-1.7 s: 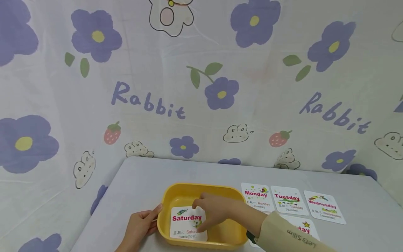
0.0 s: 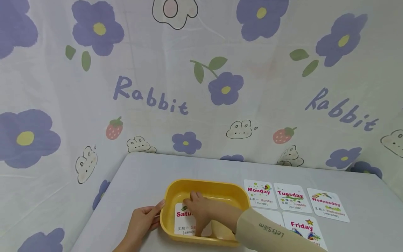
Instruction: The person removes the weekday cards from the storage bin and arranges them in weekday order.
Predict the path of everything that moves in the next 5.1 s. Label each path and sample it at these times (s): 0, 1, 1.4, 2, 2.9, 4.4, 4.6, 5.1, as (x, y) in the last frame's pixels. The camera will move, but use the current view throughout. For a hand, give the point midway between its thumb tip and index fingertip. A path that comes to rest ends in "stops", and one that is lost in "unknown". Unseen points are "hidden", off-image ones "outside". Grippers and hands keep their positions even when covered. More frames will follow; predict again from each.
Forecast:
Saturday flashcard: (193, 219) (194, 220) (194, 220) (194, 217) (198, 211) (266, 204) (278, 210) (304, 216)
right hand: (194, 212) (192, 211) (191, 211) (192, 210) (195, 203) (253, 202) (264, 205) (287, 211)

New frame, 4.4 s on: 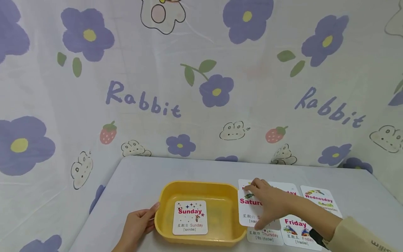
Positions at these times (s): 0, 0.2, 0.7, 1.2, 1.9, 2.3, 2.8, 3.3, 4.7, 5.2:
Saturday flashcard: (259, 203) (270, 209) (297, 214) (323, 222) (342, 234) (338, 233) (337, 232) (336, 237) stops
right hand: (246, 201) (257, 204) (279, 209) (303, 215) (322, 226) (319, 225) (319, 224) (324, 220) (244, 194) (213, 194)

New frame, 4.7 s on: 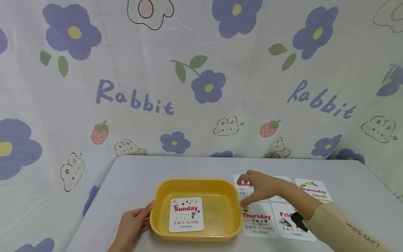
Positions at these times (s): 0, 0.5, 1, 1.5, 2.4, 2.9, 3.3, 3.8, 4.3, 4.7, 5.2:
Sunday flashcard: (186, 214) (186, 214) (186, 214) (186, 215) (188, 210) (190, 203) (204, 207) (235, 212) (263, 221) (272, 238) outside
right hand: (239, 189) (209, 191) (193, 205) (186, 211) (183, 204) (186, 197) (199, 200) (225, 206) (249, 215) (253, 229) (249, 246)

